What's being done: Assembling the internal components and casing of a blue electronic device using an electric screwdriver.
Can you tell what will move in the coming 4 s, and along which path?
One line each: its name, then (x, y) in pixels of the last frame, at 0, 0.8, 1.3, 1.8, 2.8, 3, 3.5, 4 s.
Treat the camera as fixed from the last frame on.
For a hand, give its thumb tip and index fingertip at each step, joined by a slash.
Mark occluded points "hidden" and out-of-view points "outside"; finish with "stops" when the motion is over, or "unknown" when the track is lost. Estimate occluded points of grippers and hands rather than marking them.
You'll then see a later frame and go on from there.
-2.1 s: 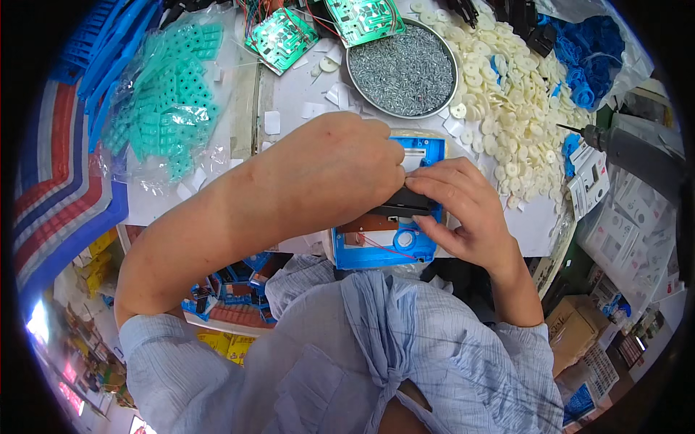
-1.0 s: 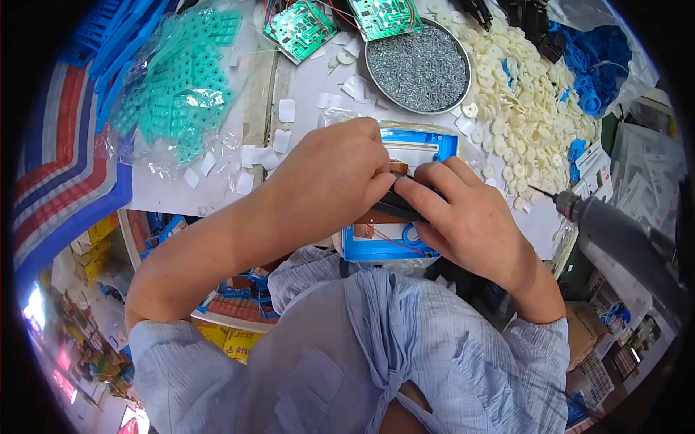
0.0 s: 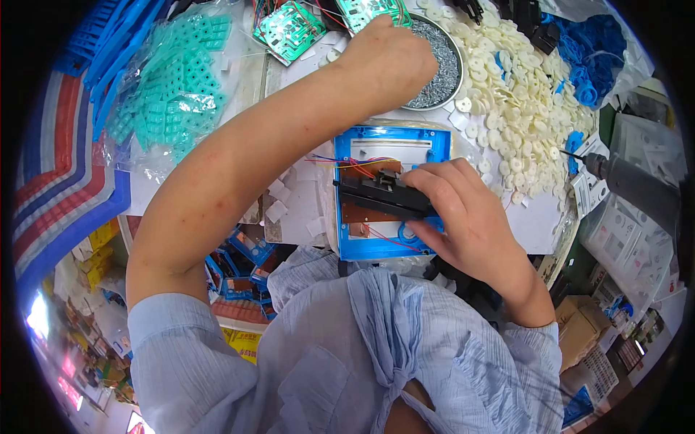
black plastic component: (384, 194) (404, 204) (406, 205) (387, 193) (385, 194) (383, 193) (382, 192) (379, 156)
gray electric screwdriver: (643, 188) (603, 275) (593, 281) (571, 266) (535, 291) (523, 299) (524, 280) (666, 176)
left hand: (412, 72)/(405, 75) (395, 185)/(405, 177) (398, 201)/(392, 183) (364, 211)/(369, 179) (364, 215)/(372, 180) (366, 210)/(370, 182) (365, 208)/(370, 183) (368, 179)/(364, 134)
right hand: (425, 226)/(411, 175) (579, 350)/(612, 234) (555, 372)/(584, 256) (508, 330)/(536, 222) (414, 309)/(441, 223) (389, 307)/(414, 231) (403, 318)/(422, 198) (426, 196)/(426, 146)

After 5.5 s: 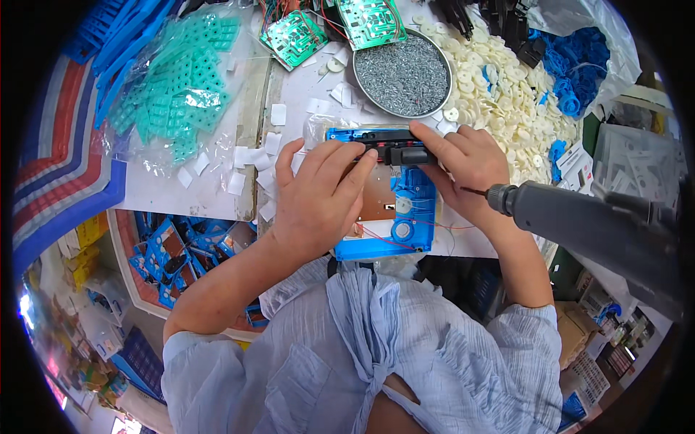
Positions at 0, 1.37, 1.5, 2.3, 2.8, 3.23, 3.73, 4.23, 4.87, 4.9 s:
blue plastic device casing: (382, 197) (382, 197) (382, 197) (382, 197) (382, 197) (382, 197) (389, 201) (166, 293) hidden hidden
black plastic component: (389, 148) (398, 152) (398, 152) (398, 152) (398, 152) (398, 152) (415, 167) hidden hidden hidden
gray electric screwdriver: (597, 228) (597, 228) (597, 228) (607, 236) (600, 228) (557, 179) (609, 150) (591, 209) stops
left hand: (351, 191)/(369, 154) (394, 116)/(397, 100) (414, 84)/(411, 75) (416, 169)/(419, 162) (412, 171)/(414, 154) (390, 174)/(398, 152) (389, 184)/(406, 149) (153, 287)/(145, 261) (199, 249)/(194, 242) (211, 249)/(207, 240)
right hand: (430, 166)/(413, 123) (637, 250)/(648, 227) (661, 200)/(661, 164) (590, 264)/(599, 183) (577, 231)/(575, 160) (463, 145)/(482, 136) (575, 125)/(577, 73) (551, 154)/(547, 112) (578, 76)/(580, 75) (583, 92)/(584, 90)

